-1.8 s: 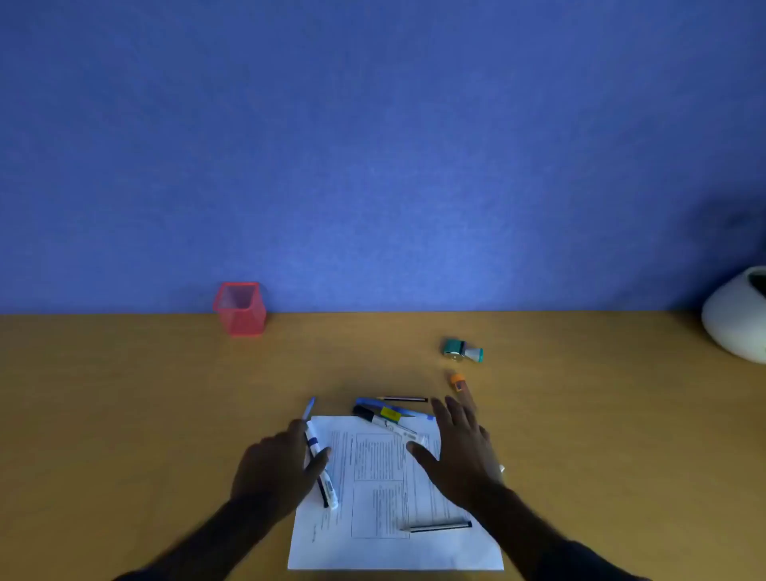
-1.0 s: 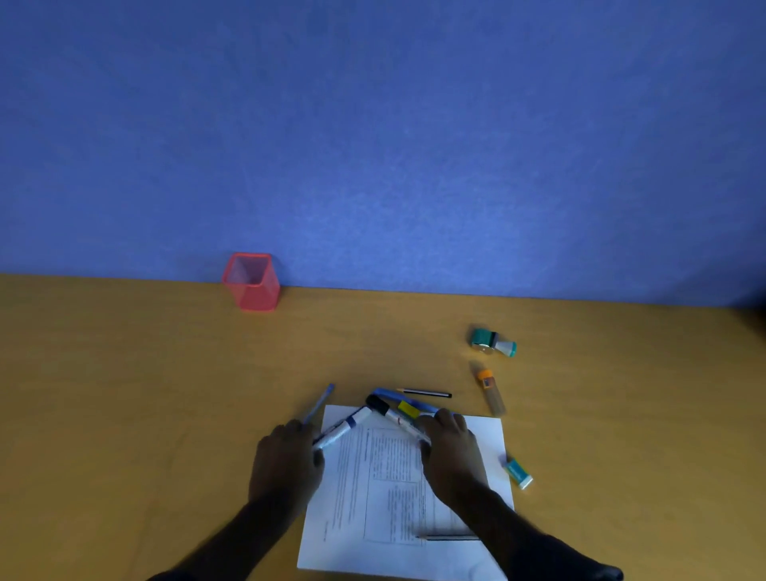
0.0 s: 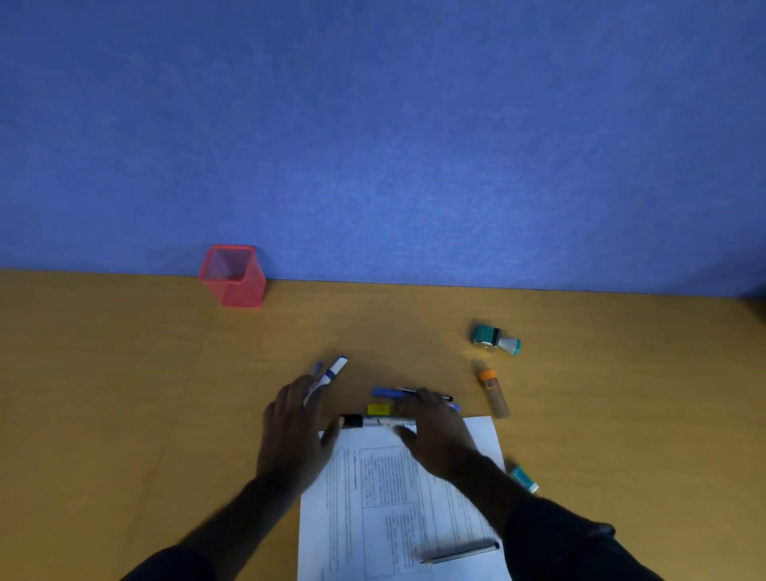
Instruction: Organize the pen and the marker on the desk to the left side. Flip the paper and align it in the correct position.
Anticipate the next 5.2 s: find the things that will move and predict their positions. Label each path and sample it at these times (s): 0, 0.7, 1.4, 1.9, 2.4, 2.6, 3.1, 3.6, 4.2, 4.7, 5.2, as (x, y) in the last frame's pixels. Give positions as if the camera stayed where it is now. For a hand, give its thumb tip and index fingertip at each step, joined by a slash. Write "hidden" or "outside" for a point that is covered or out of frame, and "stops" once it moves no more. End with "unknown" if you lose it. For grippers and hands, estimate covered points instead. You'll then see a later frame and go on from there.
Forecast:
printed paper sheet: (401, 509) (401, 509) (401, 509) (410, 502) (400, 472) (398, 460) stops
blue ballpoint pen: (316, 370) (260, 374) (245, 367) stops
blue ballpoint pen: (409, 398) (407, 363) (405, 369) (402, 348) (450, 337) (450, 337) (450, 337) (450, 337) (450, 337) (450, 337) (464, 323)
white marker with blue cap: (326, 379) (280, 369) (260, 356) (261, 362) stops
white marker with black cap: (378, 420) (354, 377) (301, 347) stops
black striped pencil: (431, 394) (423, 346) (427, 344) (427, 344) (478, 323) stops
black striped pencil: (461, 552) (461, 552) (461, 552) (461, 552) (461, 552) (461, 552) (459, 494) (407, 400) (372, 346) (382, 371) (451, 354)
yellow and blue eraser: (379, 409) (374, 370) (319, 336) stops
teal and white eraser: (523, 479) (523, 479) (523, 479) (523, 479) (523, 479) (523, 479) hidden hidden (494, 388) hidden hidden
orange-capped lead tube: (494, 393) (495, 393) (490, 355) (515, 361) stops
teal and grey stamp: (496, 339) (496, 339) (501, 323) (504, 317) stops
left hand: (336, 425)/(327, 391) (319, 404)/(314, 376) (329, 380)/(320, 345) (398, 485)/(402, 434) (382, 450)/(383, 404) (384, 440)/(386, 400) (449, 491)/(443, 487) (395, 403)/(392, 405) (357, 349)/(357, 353) (368, 385)/(370, 379) (369, 426)/(371, 396)
right hand: (395, 425)/(394, 406) (431, 377)/(433, 351) (488, 356)/(477, 341) (395, 407)/(388, 371) (442, 383)/(446, 348) (475, 394)/(480, 367) (509, 460)/(506, 437) (497, 482)/(501, 424) (488, 397)/(481, 365) (410, 369)/(383, 348) (459, 352)/(455, 351)

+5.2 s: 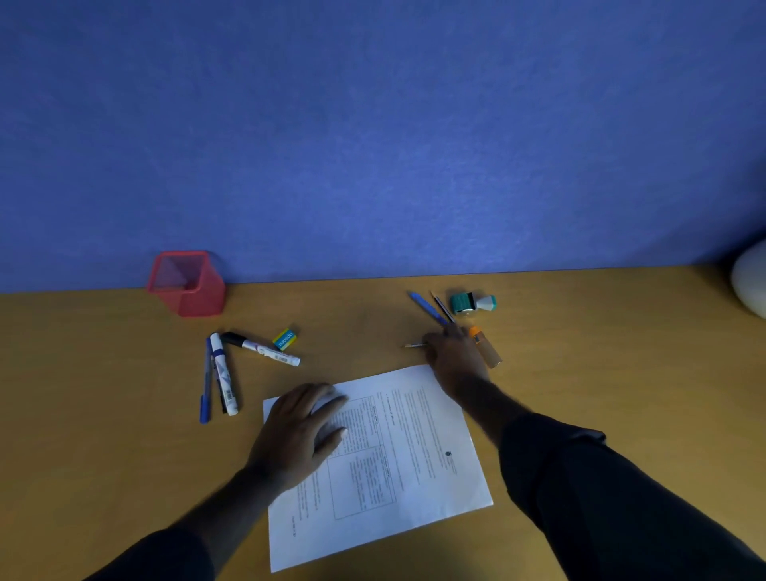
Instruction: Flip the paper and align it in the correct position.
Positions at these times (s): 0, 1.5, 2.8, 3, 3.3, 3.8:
printed paper sheet: (371, 461) (370, 449) (396, 408) (398, 443) (399, 468) (397, 467)
black striped pencil: (421, 346) (444, 322) stops
left hand: (343, 429)/(344, 397) (359, 450)/(333, 373) (330, 412)/(333, 402) (334, 447)/(330, 433) (341, 469)/(329, 451) (347, 475)/(325, 439)
right hand: (430, 343)/(426, 342) (436, 402)/(440, 387) (461, 426)/(461, 421) (458, 454)/(462, 447) (455, 482)/(461, 476) (453, 482)/(464, 465)

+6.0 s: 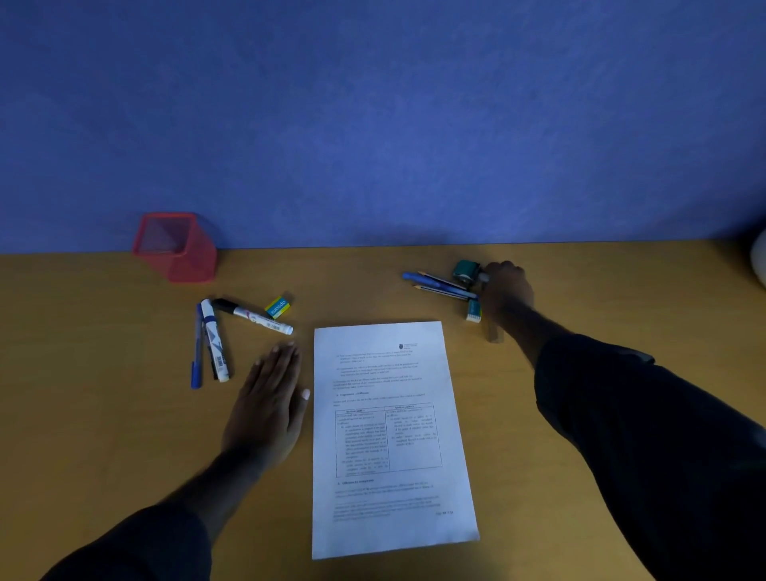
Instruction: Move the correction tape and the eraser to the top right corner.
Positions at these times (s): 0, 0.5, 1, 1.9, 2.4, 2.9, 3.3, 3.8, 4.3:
teal and grey stamp: (472, 273) (489, 317) (466, 459) (445, 538) (444, 533) (526, 514) (533, 456) (533, 360) (512, 289)
right hand: (484, 279)/(490, 276) (496, 303)/(497, 304) (463, 442)/(472, 433) (449, 524)/(461, 537) (447, 512)/(457, 519) (534, 496)/(532, 502) (554, 465)/(547, 454) (530, 367)/(543, 370) (508, 291)/(526, 287)

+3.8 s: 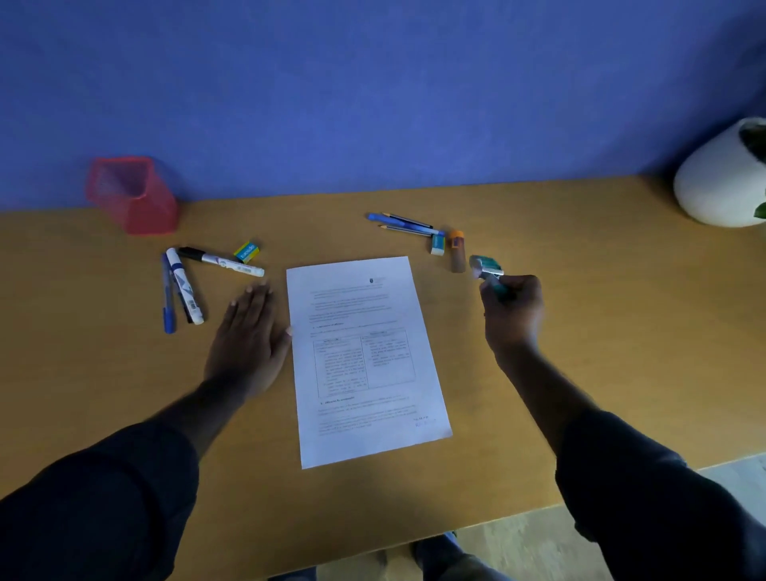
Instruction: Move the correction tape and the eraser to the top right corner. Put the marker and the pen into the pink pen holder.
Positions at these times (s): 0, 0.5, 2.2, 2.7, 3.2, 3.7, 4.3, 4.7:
blue ballpoint pen: (168, 294) (168, 294) (168, 294) (168, 294) (168, 294) (168, 279) (143, 276) (135, 273)
teal and grey stamp: (492, 274) (471, 218) (459, 197) stops
right hand: (490, 283)/(501, 283) (467, 220)/(483, 215) (426, 251)/(438, 246) (367, 284)/(374, 279) (368, 307)/(375, 300) (286, 283)/(288, 276) (216, 260)/(214, 248) (215, 261)/(218, 254)

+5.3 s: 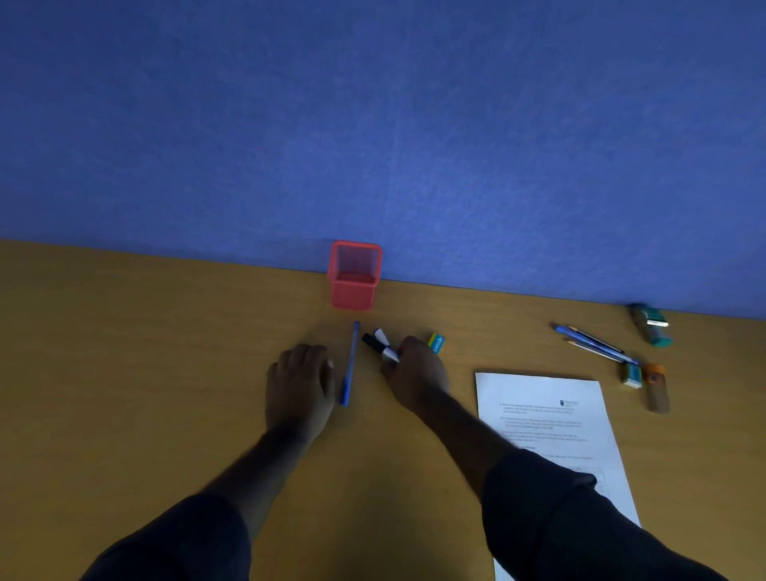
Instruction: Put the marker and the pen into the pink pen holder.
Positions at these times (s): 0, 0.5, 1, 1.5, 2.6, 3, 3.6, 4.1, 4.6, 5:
blue ballpoint pen: (351, 363) (351, 363) (351, 363) (351, 363) (351, 363) (351, 363) (351, 363) (360, 379) (377, 310) (394, 239)
white marker with blue cap: (383, 339) (423, 243) (369, 242) (369, 262) (370, 252) (370, 257) (374, 250) stops
white marker with black cap: (385, 351) (435, 220) (372, 226) (376, 240) (376, 247) (368, 269) stops
left hand: (325, 366)/(322, 362) (337, 366)/(326, 334) stops
right hand: (386, 358)/(396, 351) (429, 239)/(446, 212) (375, 235)/(375, 207) (373, 250)/(377, 230) (378, 247)/(379, 213) (376, 246)/(376, 234) (389, 366)/(375, 350) (358, 383)/(348, 384) (380, 318)/(372, 291) (413, 233)/(421, 211)

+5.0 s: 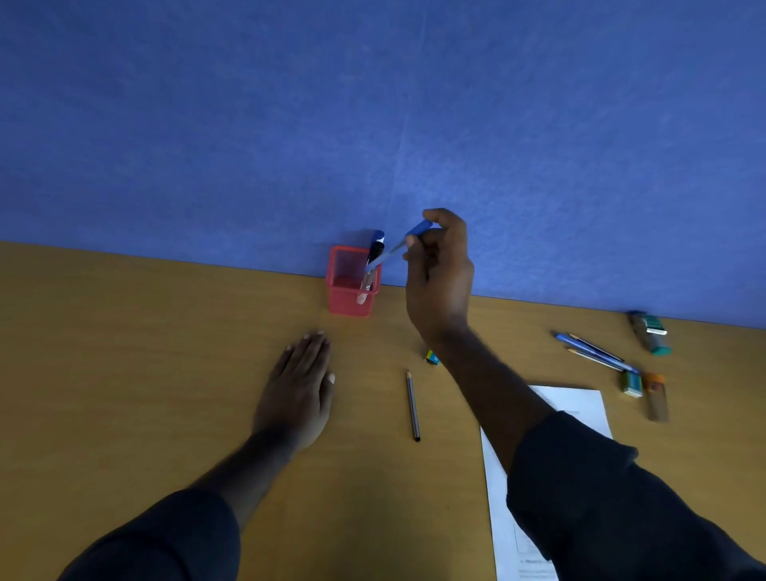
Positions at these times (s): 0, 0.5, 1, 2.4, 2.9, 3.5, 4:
blue ballpoint pen: (399, 246) (371, 276) (361, 284) stops
black striped pencil: (413, 406) (413, 406) (413, 406) (413, 406) (404, 381) (377, 264) (366, 289)
yellow and blue eraser: (432, 357) hidden hidden hidden hidden (425, 253) (407, 277)
right hand: (418, 239)/(427, 216) (388, 264)/(385, 248) (416, 291)/(417, 284) (429, 373)/(432, 374) (406, 375)/(412, 378) (403, 251)/(405, 251) (384, 275)/(391, 280)

